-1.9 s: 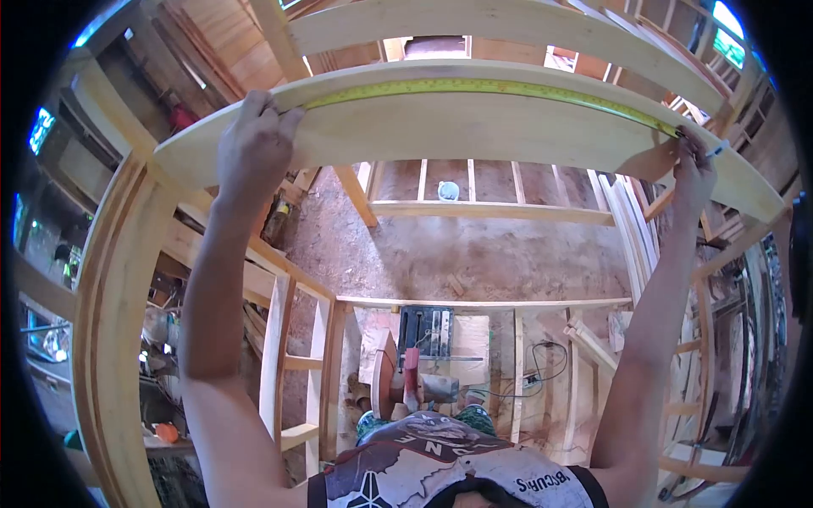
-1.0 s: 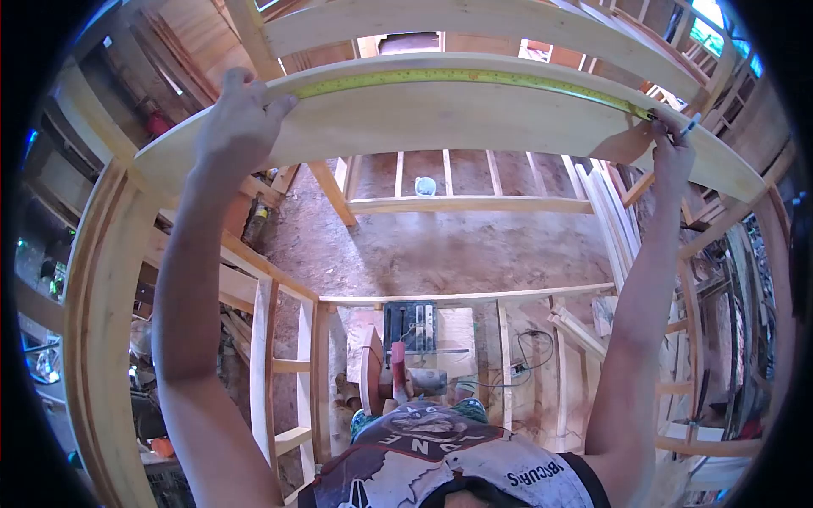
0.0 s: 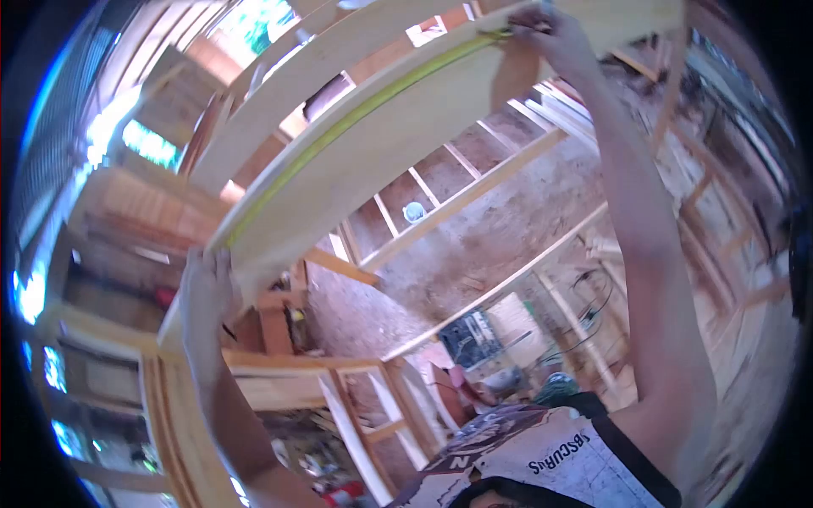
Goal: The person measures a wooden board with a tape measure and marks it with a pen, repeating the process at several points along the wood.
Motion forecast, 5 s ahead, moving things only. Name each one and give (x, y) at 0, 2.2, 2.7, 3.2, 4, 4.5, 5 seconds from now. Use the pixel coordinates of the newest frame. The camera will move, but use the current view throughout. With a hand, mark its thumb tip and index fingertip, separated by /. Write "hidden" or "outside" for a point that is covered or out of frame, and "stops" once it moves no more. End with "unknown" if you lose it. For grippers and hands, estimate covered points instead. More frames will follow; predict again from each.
yellow tape measure: (349, 116) hidden hidden (363, 77) (332, 139) (319, 150) (321, 148)
blue ballpoint pen: hidden hidden hidden hidden (422, 169) (383, 192) (374, 187)

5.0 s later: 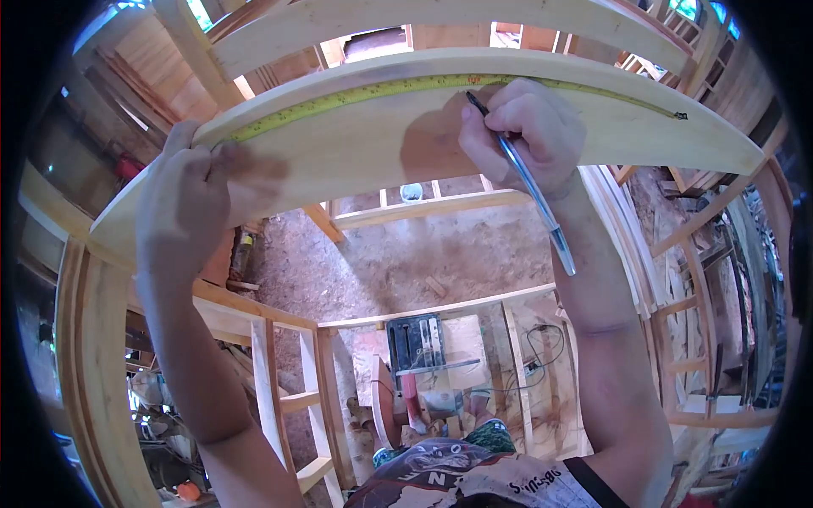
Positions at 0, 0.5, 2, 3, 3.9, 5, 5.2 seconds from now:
yellow tape measure: (445, 81) (438, 80) (457, 81) (449, 78) (413, 81) (297, 109) (301, 104)
blue ballpoint pen: (523, 178) (515, 174) (591, 185) (564, 102) (572, 103) (591, 101) (591, 100)
left hand: (219, 144)/(209, 155) (221, 139)/(203, 163) (226, 144)/(218, 158) (233, 139)/(228, 147) (201, 162)/(194, 151) (141, 201)/(146, 197) (143, 199)/(147, 199)
right hand: (470, 106)/(502, 121) (468, 102)/(500, 127) (532, 89)/(546, 108) (502, 79)/(517, 45) (504, 81)/(517, 44) (513, 72)/(518, 45) (516, 72)/(518, 47)

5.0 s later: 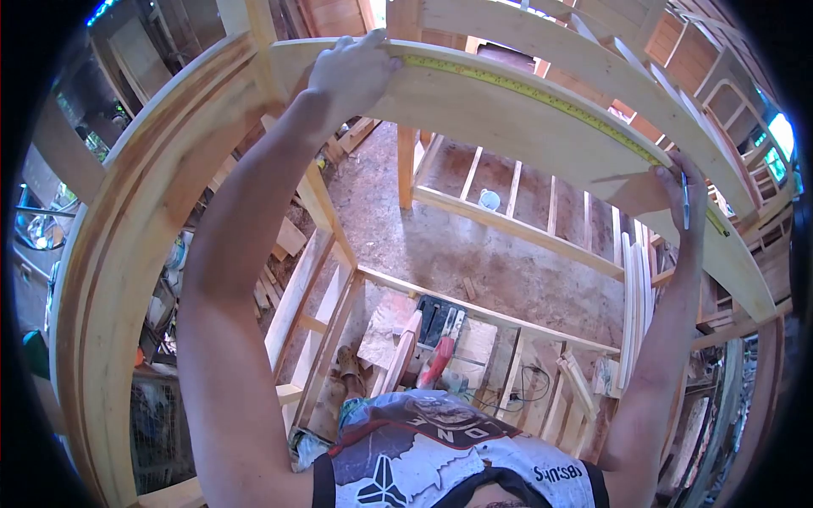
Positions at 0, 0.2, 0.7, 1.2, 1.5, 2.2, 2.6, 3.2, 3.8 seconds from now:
yellow tape measure: (565, 108) (568, 107) (565, 107) (591, 121) (582, 115) (514, 88) (506, 84) (497, 80) (491, 79)
blue ballpoint pen: (686, 201) (686, 200) (686, 199) (684, 198) (668, 181) (472, 134) (463, 135) stops
left hand: (392, 60)/(384, 61) (391, 60)/(380, 63) (400, 59)/(383, 62) (411, 60)/(386, 62) stops
right hand: (659, 165)/(666, 152) (659, 165)/(665, 152) (661, 167)/(667, 153) (662, 169)/(671, 155) (656, 156)/(670, 143) (449, 93)/(451, 89) (450, 86)/(458, 99) stops

